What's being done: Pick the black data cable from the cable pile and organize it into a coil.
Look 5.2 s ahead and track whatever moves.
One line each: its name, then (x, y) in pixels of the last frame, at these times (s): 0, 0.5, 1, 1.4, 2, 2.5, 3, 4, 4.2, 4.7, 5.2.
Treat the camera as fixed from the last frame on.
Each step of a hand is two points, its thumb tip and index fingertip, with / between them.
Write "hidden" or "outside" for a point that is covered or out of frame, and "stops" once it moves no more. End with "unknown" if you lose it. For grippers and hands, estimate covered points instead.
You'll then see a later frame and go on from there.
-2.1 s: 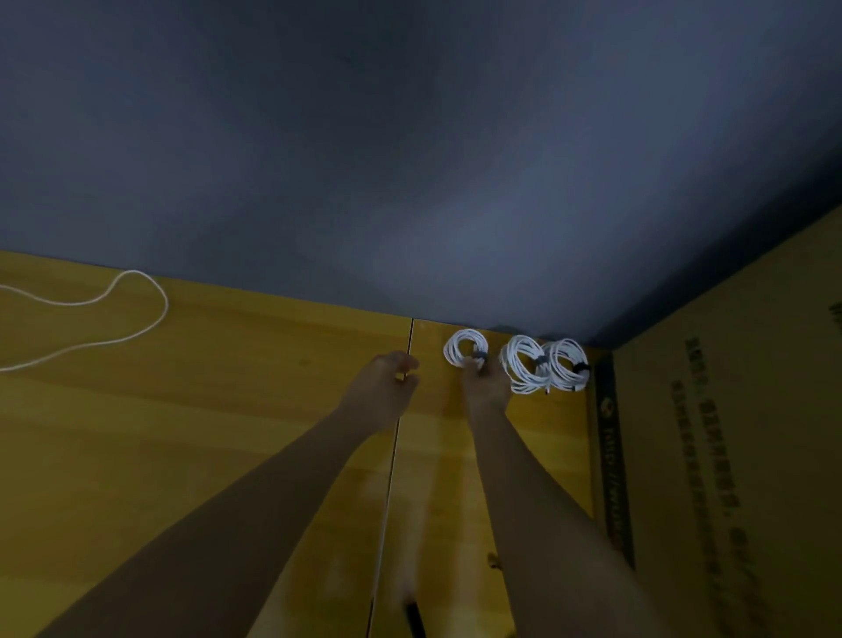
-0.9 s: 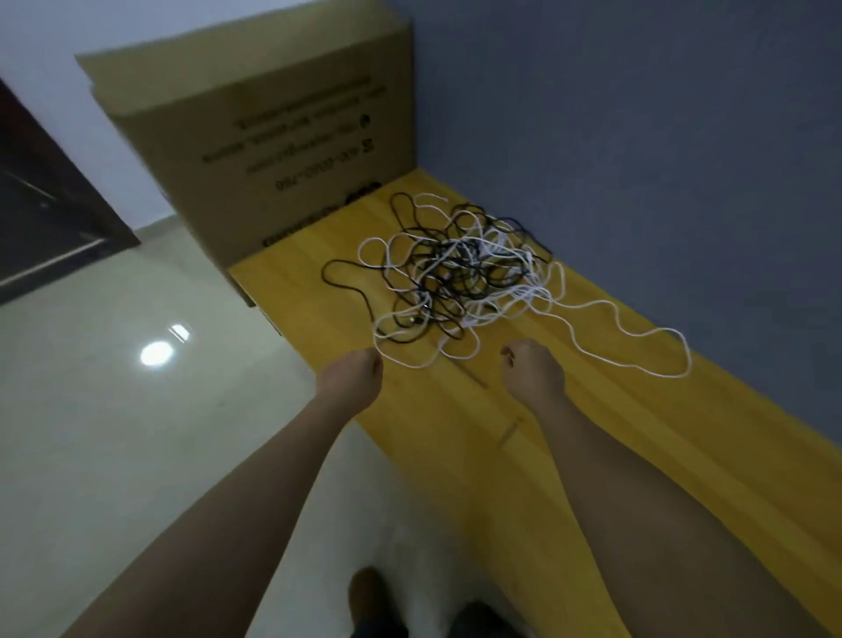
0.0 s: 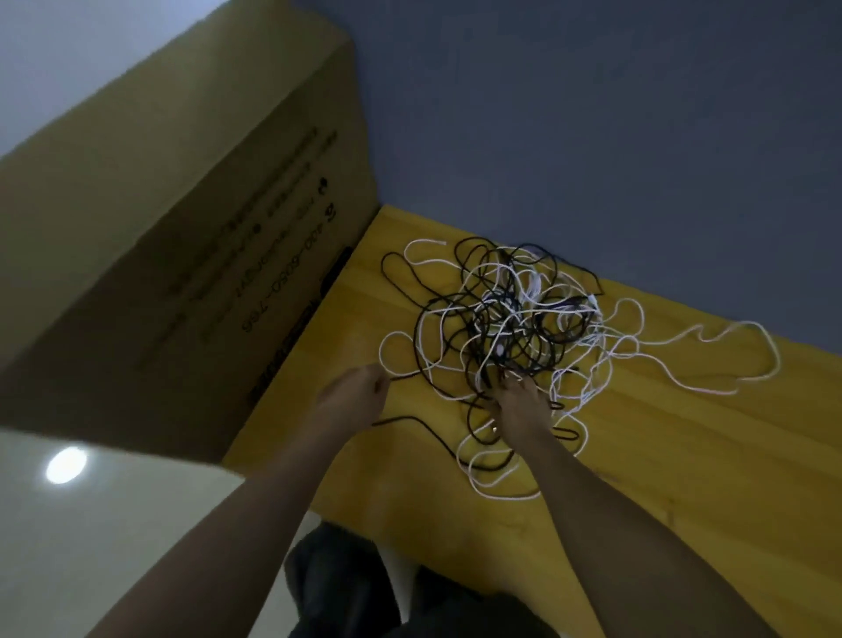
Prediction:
black data cable: (510, 335) (530, 290) (744, 114) (596, 231) (443, 303) (494, 300) (469, 305) (475, 298) (464, 279) (481, 342) (505, 299)
left hand: (385, 380)/(382, 387) (507, 264)/(524, 203) (605, 126)/(577, 153) (458, 40)/(432, 110) (412, 192)/(438, 201) (390, 234)/(378, 277) (414, 210)/(404, 228) (420, 201)/(402, 222) (424, 217)/(412, 238) (403, 326)/(384, 320) (409, 272)/(408, 276)
right hand: (488, 398)/(484, 385) (550, 273)/(543, 255) outside (651, 261)/(658, 243) (340, 337)/(344, 336) (447, 251)/(441, 267) (402, 341)/(392, 358) (418, 360)/(435, 316) (360, 373)/(374, 321) (457, 378)/(469, 379) (540, 227)/(634, 226)

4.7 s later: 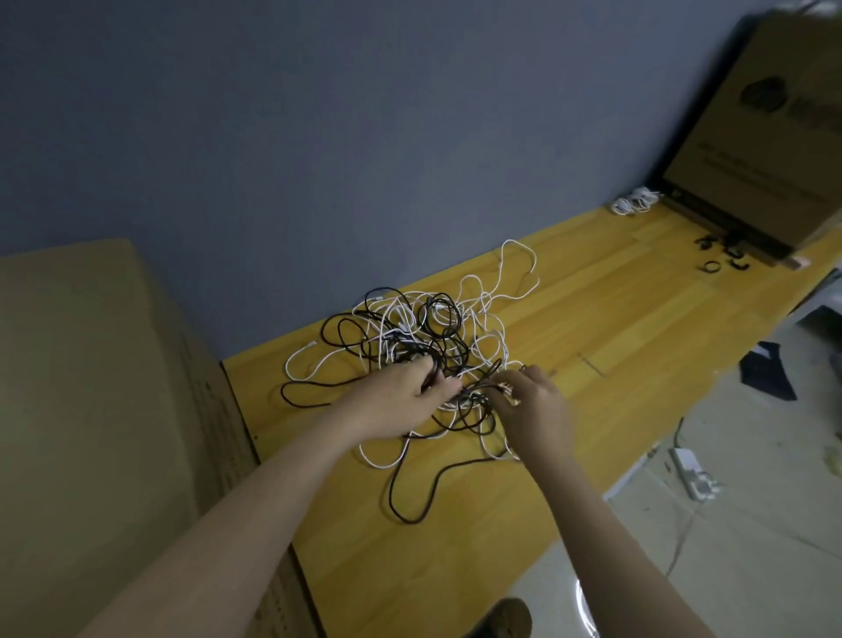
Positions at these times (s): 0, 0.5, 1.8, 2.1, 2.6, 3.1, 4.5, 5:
black data cable: (441, 368) (442, 325) (388, 336) (415, 354) (438, 352) (426, 324) (400, 343) (414, 366)
left hand: (458, 381)/(432, 396) (442, 339)/(438, 345) (400, 317)/(410, 320) (433, 356)/(432, 365) (453, 349)/(433, 366) (409, 301)/(410, 336) (393, 293)/(402, 329) (444, 371)/(420, 386)
right hand: (489, 388)/(493, 381) (520, 243)/(546, 213) (433, 456)/(424, 439) (467, 387)/(467, 384) (456, 372)/(461, 384) (434, 357)/(424, 360) (442, 448)/(422, 433) (442, 406)/(458, 389)

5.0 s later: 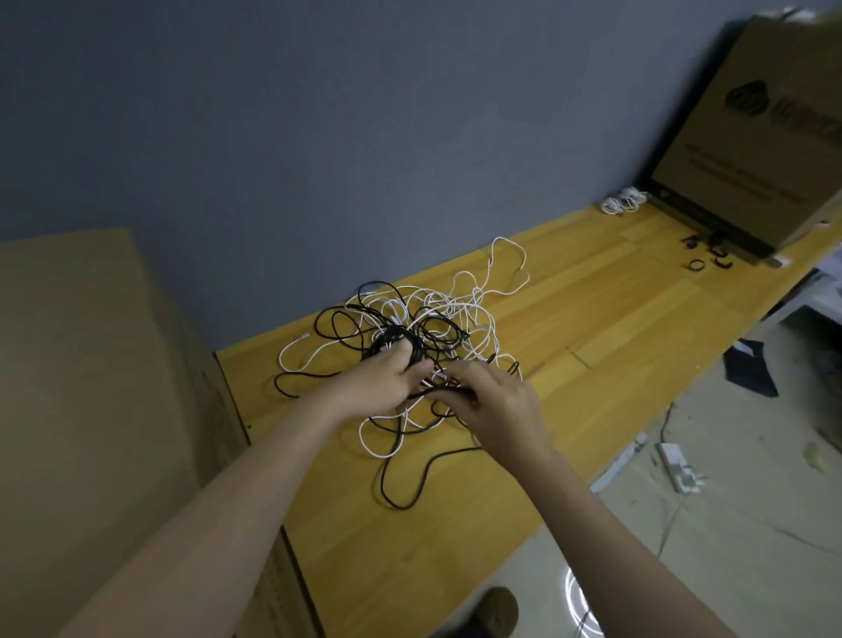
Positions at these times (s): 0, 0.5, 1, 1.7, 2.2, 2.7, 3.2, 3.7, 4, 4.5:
black data cable: (405, 353) (422, 331) (409, 296) (410, 303) (397, 309) (411, 333) (393, 304) (358, 307) (355, 312) (410, 329)
left hand: (434, 358)/(411, 372) (432, 324)/(413, 343) (403, 300)/(390, 325) (391, 293)/(383, 321) (400, 310)/(372, 341) (425, 323)/(404, 356) (377, 277)/(369, 318) (364, 277)/(382, 283) (390, 309)/(387, 316) (420, 317)/(409, 339)
right hand: (431, 389)/(447, 374) (483, 353)/(481, 376) (499, 229)/(504, 214) (473, 294)/(469, 300) (523, 263)/(523, 256) (447, 315)/(442, 314) (473, 321)/(446, 333) (386, 386)/(397, 387) (387, 422)/(402, 423) (427, 353)/(425, 360)

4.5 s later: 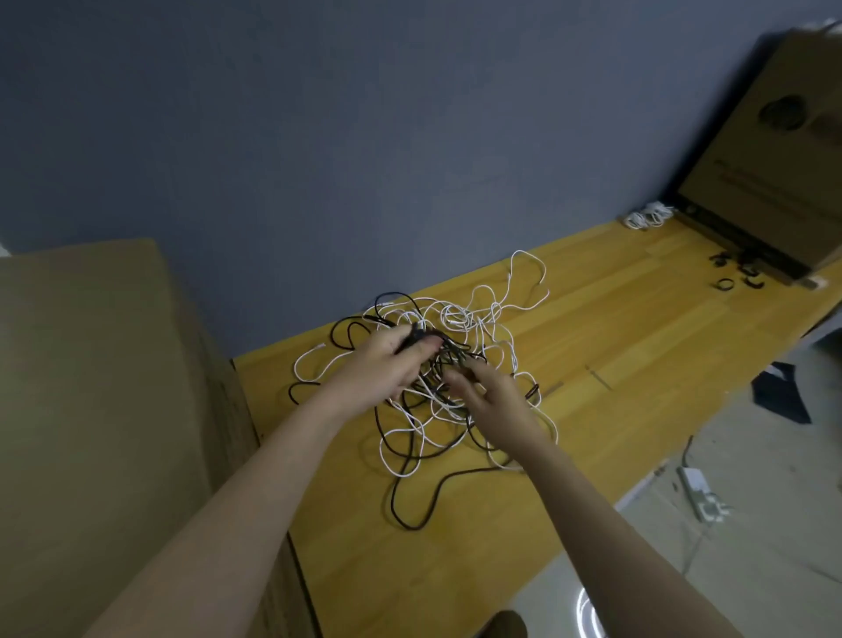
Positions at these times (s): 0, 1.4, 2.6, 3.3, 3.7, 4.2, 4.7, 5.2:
black data cable: (428, 349) (419, 356) (442, 367) (446, 373) (434, 374) (429, 367) (429, 341) (416, 328)
left hand: (439, 337)/(426, 360) (424, 317)/(398, 360) (423, 330)/(428, 349) (455, 369)/(453, 360) (440, 320)/(435, 369) (407, 299)/(428, 365) (420, 302)/(419, 336) (397, 283)/(398, 321)
right hand: (444, 373)/(442, 381) (454, 368)/(458, 301) (446, 337)/(432, 350) (452, 355)/(444, 361) (448, 364)/(438, 365) (442, 353)/(423, 371) (460, 351)/(442, 370) (437, 339)/(419, 368)

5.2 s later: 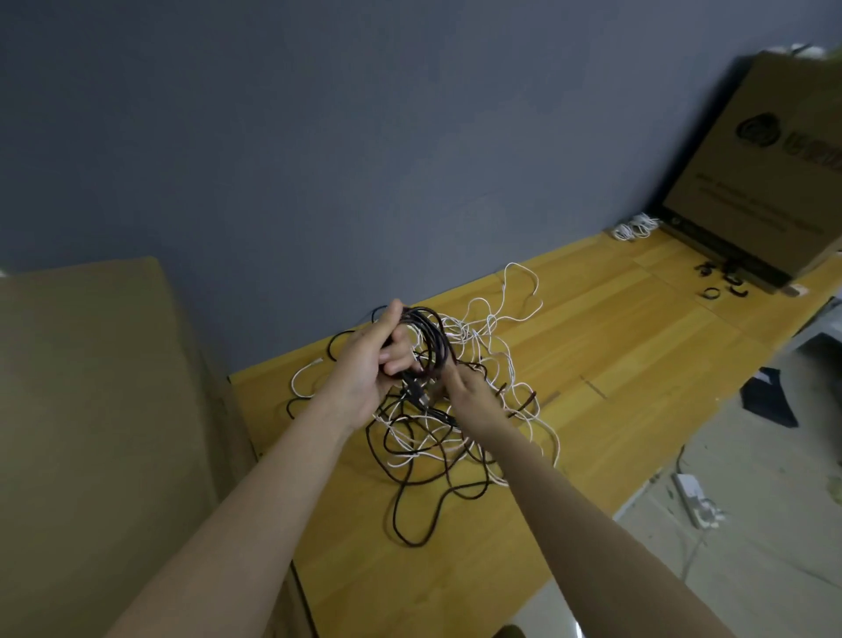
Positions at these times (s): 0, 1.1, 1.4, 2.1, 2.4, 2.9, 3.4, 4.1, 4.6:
black data cable: (418, 345) (451, 372) (424, 347) (409, 364) (436, 373) (398, 346) (435, 362) (383, 337) (435, 381)
left hand: (400, 302)/(402, 339) (448, 336)/(435, 383) (410, 305)/(416, 350) (440, 366)/(416, 367) (461, 375)/(424, 389) (432, 345)/(399, 363) (442, 342)/(430, 380) (426, 352)/(403, 354) (469, 385)/(427, 399)
right hand: (438, 354)/(421, 384) (489, 323)/(476, 324) (439, 360)/(432, 385) (479, 406)/(474, 397) (512, 364)/(512, 360) (527, 311)/(519, 307) (478, 281)/(464, 285) (425, 465)/(422, 455) (490, 370)/(494, 370)

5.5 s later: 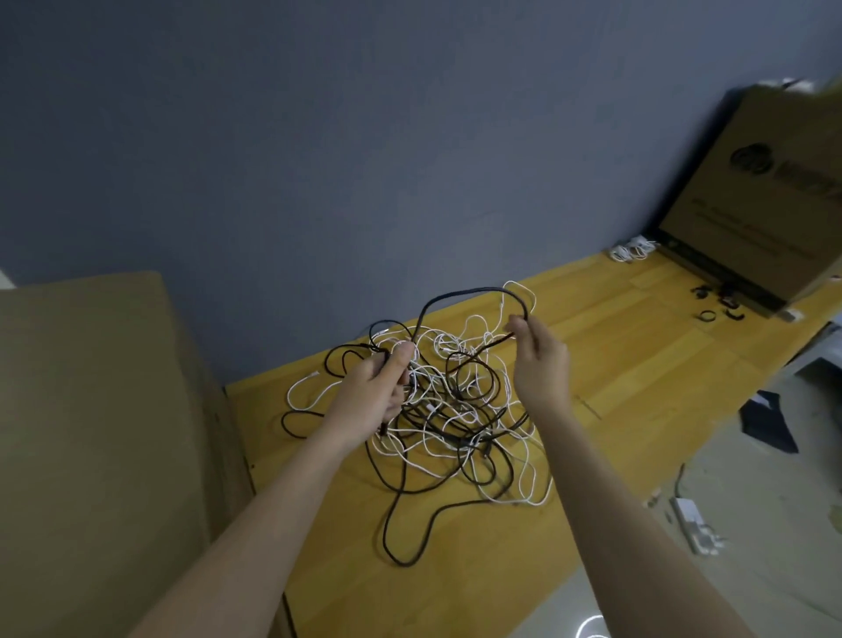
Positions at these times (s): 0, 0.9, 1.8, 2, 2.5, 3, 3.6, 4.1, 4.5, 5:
black data cable: (401, 366) (386, 353) (401, 364) (394, 355) (406, 360) (412, 379) (400, 366) (399, 390) (422, 405) (412, 384)
left hand: (409, 343)/(402, 384) (417, 358)/(409, 375) (425, 363)/(394, 388) (416, 352)/(390, 382) (428, 359)/(401, 386) (435, 386)/(416, 402) (419, 349)/(417, 369) (440, 391)/(410, 390) (452, 397)/(432, 424) (406, 340)/(410, 389)
right hand: (519, 320)/(501, 330) (420, 446)/(410, 434) (491, 369)/(485, 392) (507, 311)/(509, 294) (503, 285)/(503, 264) (499, 284)/(482, 286) (408, 432)/(398, 421) (438, 431)/(445, 425) (499, 391)/(489, 387) (496, 380)/(487, 378)

